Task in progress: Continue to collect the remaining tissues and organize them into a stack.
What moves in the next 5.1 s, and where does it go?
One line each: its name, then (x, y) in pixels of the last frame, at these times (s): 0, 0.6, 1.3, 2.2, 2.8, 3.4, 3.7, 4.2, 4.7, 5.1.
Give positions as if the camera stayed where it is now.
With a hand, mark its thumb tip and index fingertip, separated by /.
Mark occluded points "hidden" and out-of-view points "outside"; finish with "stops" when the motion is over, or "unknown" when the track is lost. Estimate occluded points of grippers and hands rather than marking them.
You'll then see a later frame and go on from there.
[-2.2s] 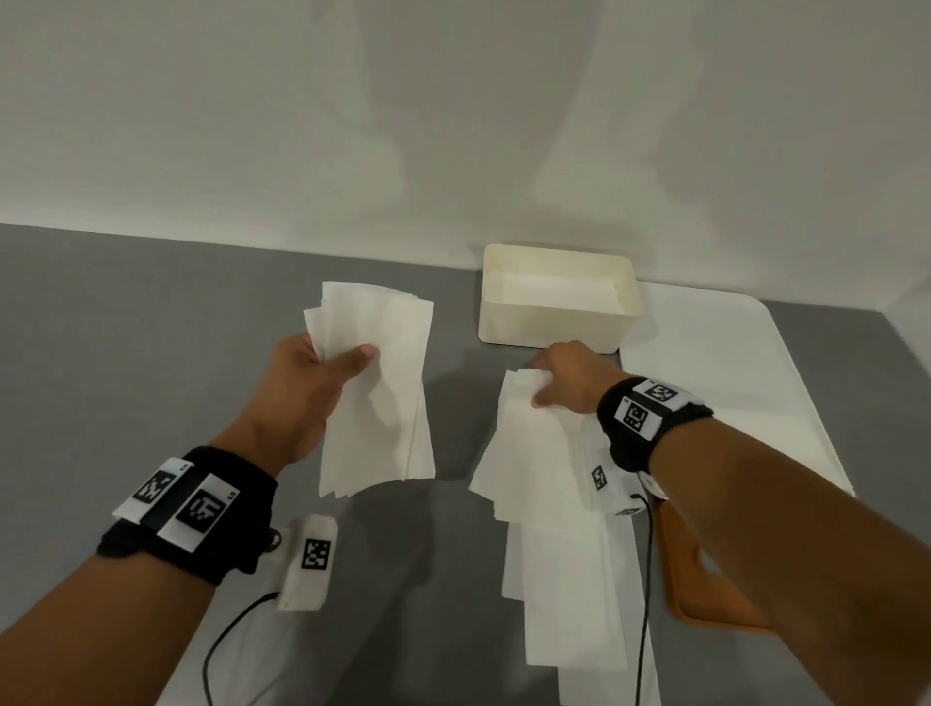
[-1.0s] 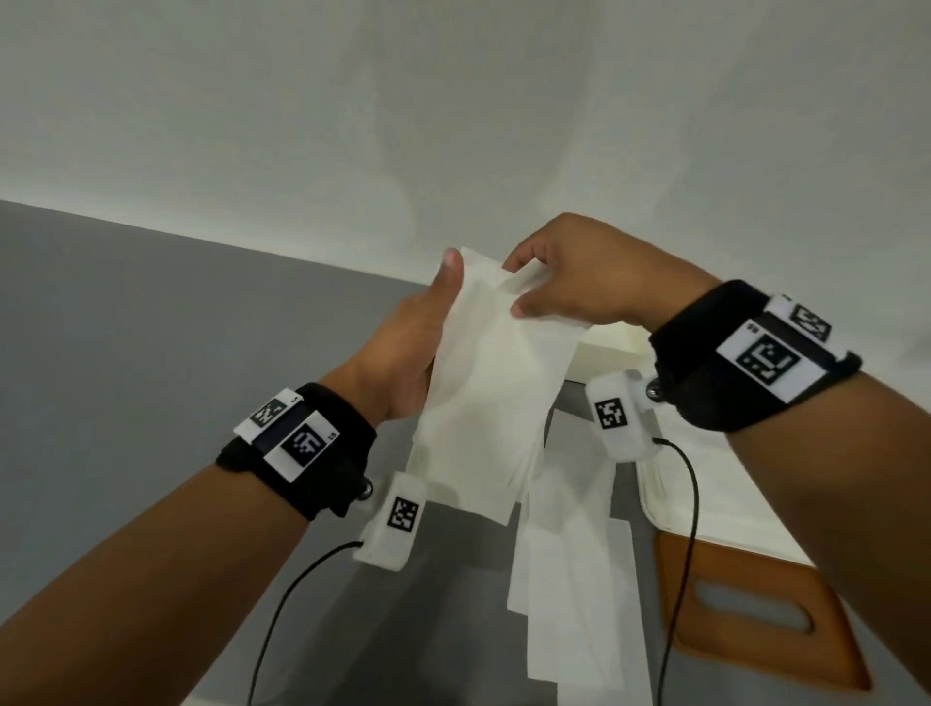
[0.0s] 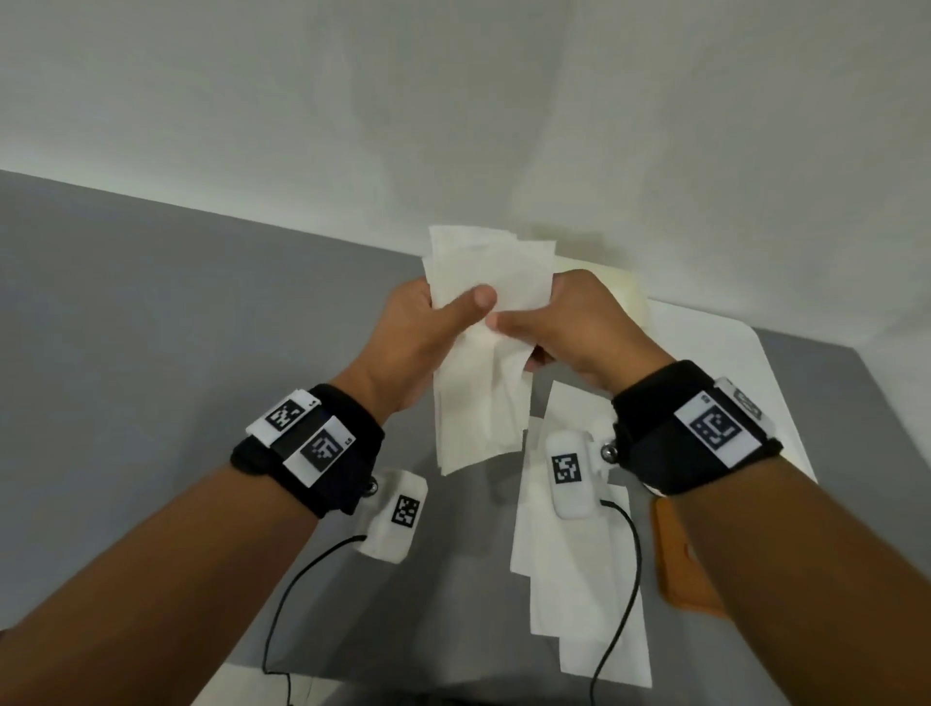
stack of white tissues: (486, 346) (407, 343) (401, 358) (389, 366) (387, 370) (399, 362) stops
loose white tissues: (576, 539) (576, 522) (567, 524) (553, 482) (542, 456) (643, 420) (586, 546) (558, 531) (570, 535) (560, 484)
left hand: (494, 285)/(501, 288) (402, 308)/(412, 295) (394, 320)/(403, 304) (382, 332)/(391, 315) (379, 339)/(389, 321) (391, 331)/(400, 312) (396, 334)/(406, 317) (392, 336)/(397, 318) (393, 331)/(403, 312) (397, 334)/(408, 318)
right hand: (491, 316)/(496, 309) (566, 460)/(571, 416) (562, 482)/(564, 444) (579, 425)/(587, 419) (565, 415)/(573, 399) (666, 396)/(651, 374) (620, 488)/(601, 470) (567, 501)/(572, 455) (596, 498)/(598, 473) (593, 444)/(583, 424)

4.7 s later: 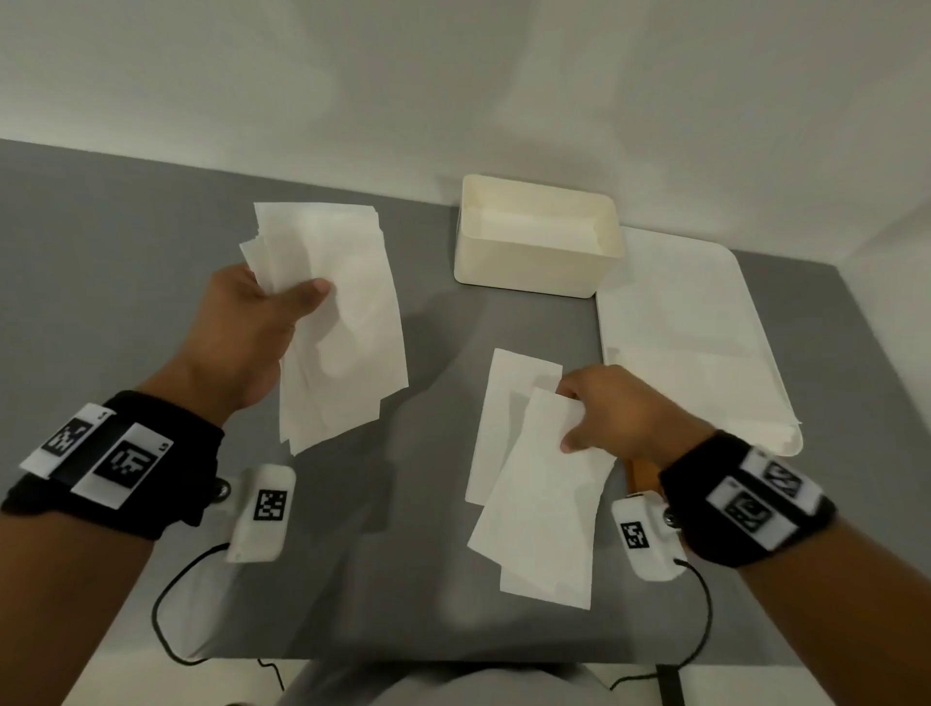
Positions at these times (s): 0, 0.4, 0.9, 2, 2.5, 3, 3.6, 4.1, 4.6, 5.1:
stack of white tissues: (333, 322) (337, 324) (337, 318) (435, 317) (443, 327) (445, 317) (443, 305) (417, 295) (437, 377) (432, 378)
loose white tissues: (541, 488) (526, 440) (500, 442) hidden hidden hidden hidden hidden hidden hidden
left hand: (321, 285)/(331, 262) (326, 288)/(337, 268) (326, 282)/(336, 264) (426, 272)/(434, 257) (461, 304)/(454, 283) (446, 321)/(440, 301) (423, 278)/(424, 267) (379, 273)/(365, 247) (383, 381)/(380, 356) (383, 378)/(380, 343)
right hand: (566, 449)/(568, 422) (560, 395)/(549, 374) (520, 400)/(517, 362) (444, 350)/(446, 291) (462, 344)/(458, 307) (447, 331)/(447, 294) (457, 303)/(450, 268) (465, 341)/(462, 328) (489, 387)/(480, 363) (479, 377)/(483, 350)

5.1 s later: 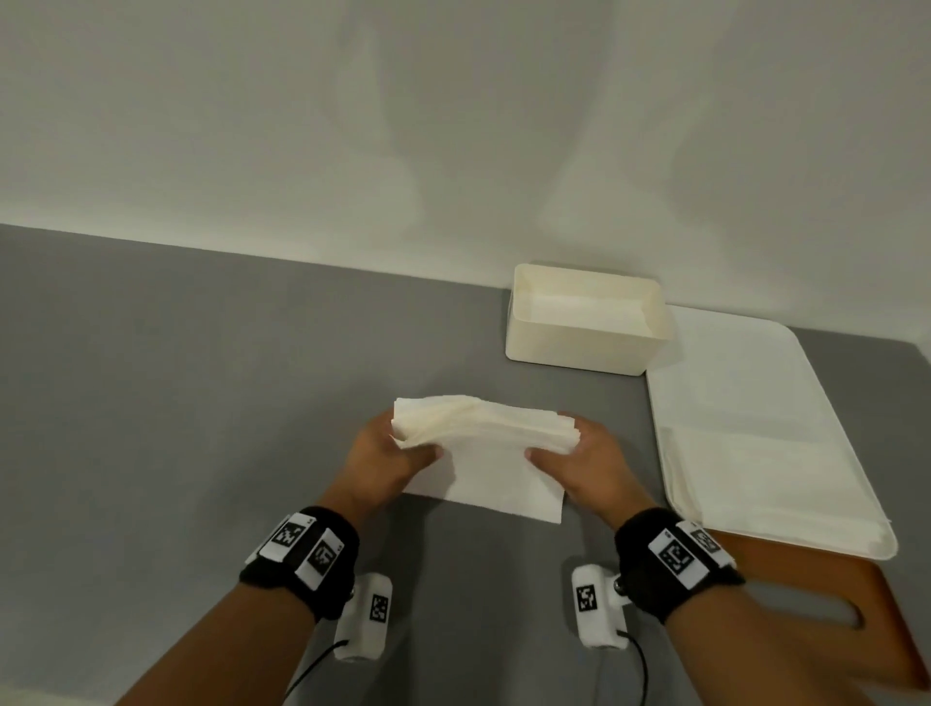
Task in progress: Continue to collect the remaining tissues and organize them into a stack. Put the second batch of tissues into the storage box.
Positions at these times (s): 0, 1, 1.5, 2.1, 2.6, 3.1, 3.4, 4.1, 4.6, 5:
stack of white tissues: (484, 453) (491, 426) (493, 448) (531, 339) (529, 379) (562, 315) (616, 206) (604, 264) (616, 273) (597, 307)
left hand: (438, 451)/(436, 418) (430, 435)/(425, 399) (438, 438)/(442, 426) (516, 332)/(517, 308) (539, 363)/(528, 339) (563, 312)/(555, 286) (600, 198)/(599, 168) (580, 268)/(581, 241) (595, 243)/(617, 232) (558, 299)/(571, 290)
right hand: (529, 454)/(534, 428) (543, 437)/(545, 422) (543, 452)/(543, 431) (560, 312)/(571, 267) (531, 377)/(536, 337) (562, 314)/(569, 285) (619, 211)/(625, 177) (610, 261)/(626, 225) (663, 255)/(640, 254) (638, 305)/(622, 294)

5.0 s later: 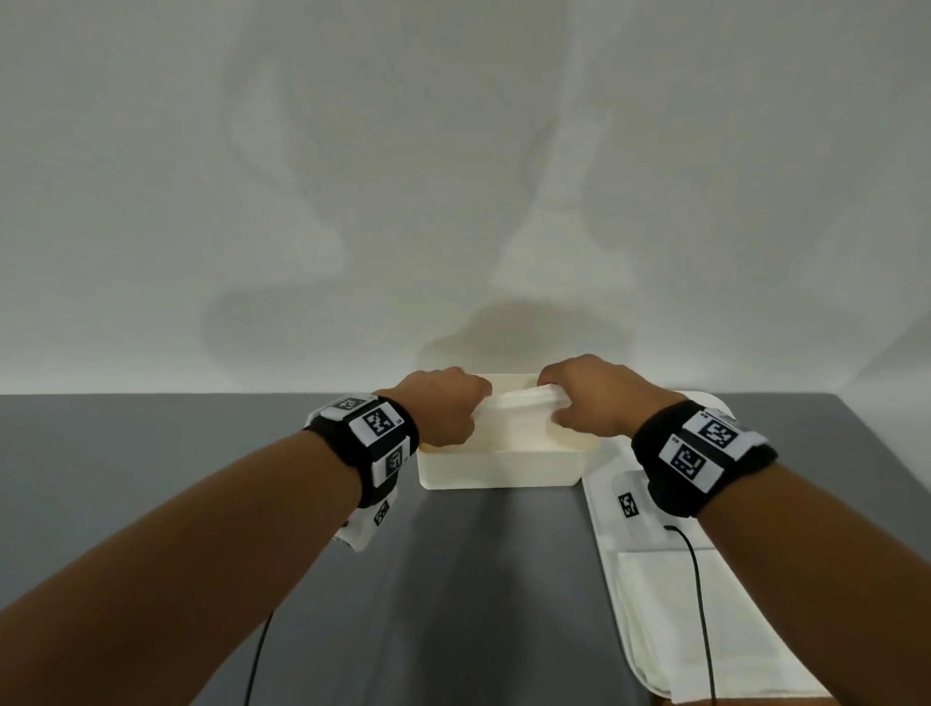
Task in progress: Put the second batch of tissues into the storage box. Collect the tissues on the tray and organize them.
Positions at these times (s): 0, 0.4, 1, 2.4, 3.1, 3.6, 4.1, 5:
stack of white tissues: (515, 418) (513, 416) (513, 400) (497, 444) stops
stack of white tissues: (708, 623) (708, 623) (708, 623) (708, 623) hidden hidden hidden (451, 631)
left hand: (469, 414)/(485, 397) (463, 406)/(480, 392) (453, 380)/(475, 366) unknown
right hand: (559, 409)/(541, 397) (562, 421)/(545, 409) (571, 383)/(556, 371) unknown

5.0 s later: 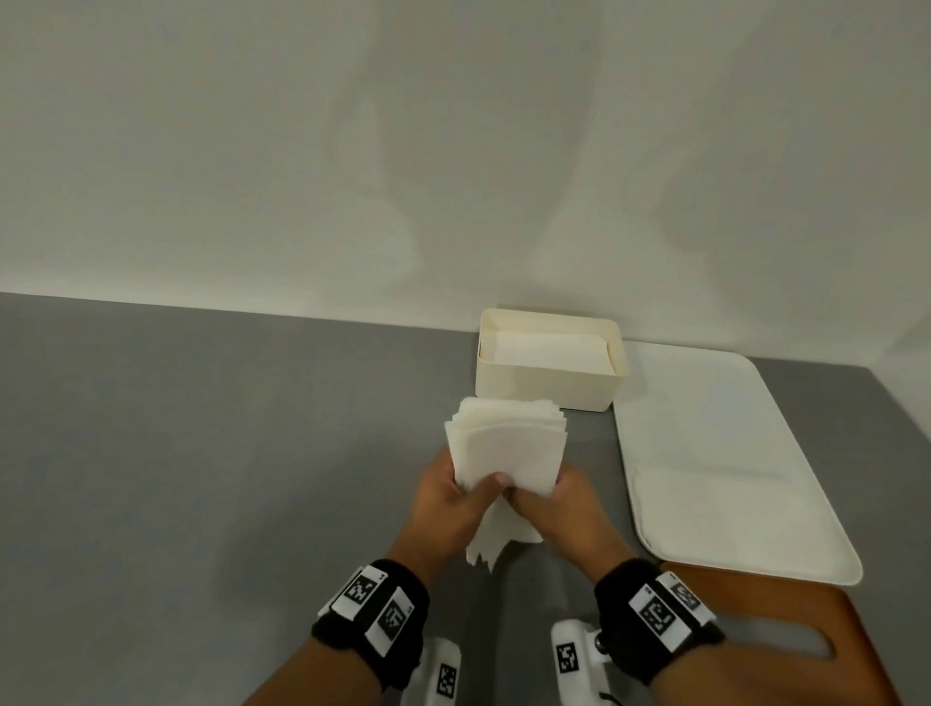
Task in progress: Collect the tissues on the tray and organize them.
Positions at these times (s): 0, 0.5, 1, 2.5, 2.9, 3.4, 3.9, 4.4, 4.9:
stack of white tissues: (505, 473) (502, 454) (491, 511) (518, 438) (526, 443) (539, 452) (520, 481) (525, 474) (541, 414)
left hand: (506, 471)/(495, 440) (483, 443)/(479, 404) (449, 508)/(455, 486) (510, 436)/(498, 403) (526, 418)/(508, 398) (509, 425)/(494, 389) (479, 457)/(478, 431) (491, 454)/(492, 440) (498, 407)/(502, 385)
right hand: (505, 485)/(508, 455) (526, 462)/(514, 448) (547, 515)/(525, 499) (516, 443)/(524, 411) (525, 424)/(536, 396) (532, 453)/(521, 423) (530, 470)/(526, 464) (565, 473)/(547, 463) (592, 408)/(566, 398)

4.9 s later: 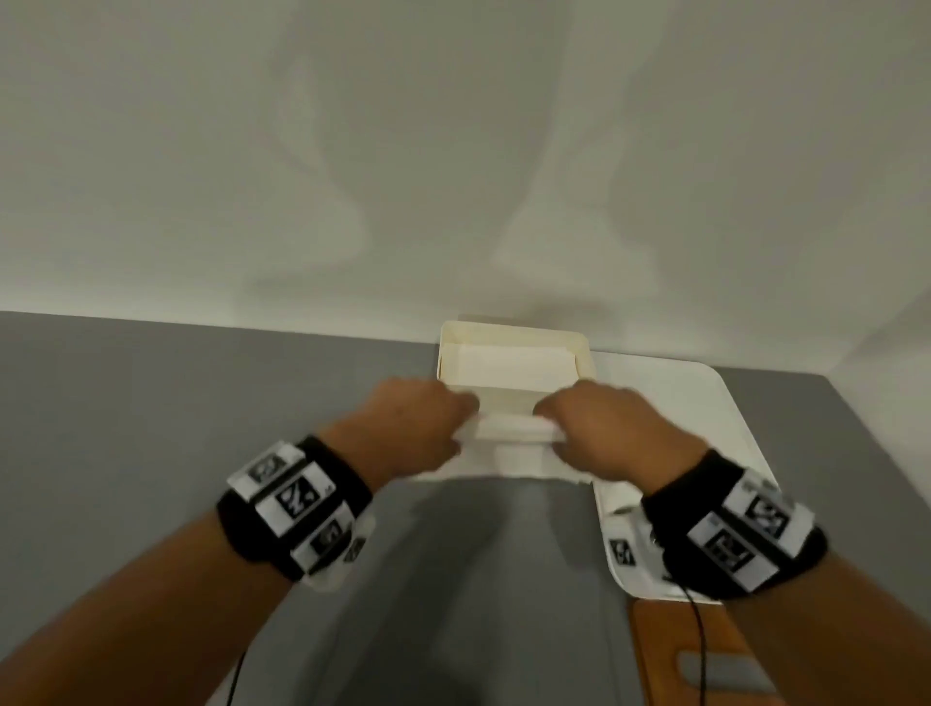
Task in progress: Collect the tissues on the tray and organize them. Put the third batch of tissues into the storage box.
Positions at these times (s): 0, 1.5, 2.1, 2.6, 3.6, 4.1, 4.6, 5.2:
stack of white tissues: (506, 445) (530, 311) (543, 315) (541, 311) (553, 295) (550, 290) (536, 306) (533, 298)
left hand: (458, 439)/(464, 412) (527, 311)/(523, 290) (513, 283)/(529, 281) (501, 277)/(501, 282) (451, 222)/(465, 213) (543, 248)/(531, 243) (536, 275)/(514, 254) (514, 277)/(502, 246)
right hand: (562, 438)/(534, 426) (569, 289)/(603, 232) (544, 308)/(548, 281) (552, 303)/(553, 290) (568, 283)/(570, 272) (547, 285)/(547, 267) (544, 309)/(546, 278) (548, 309)/(547, 295)

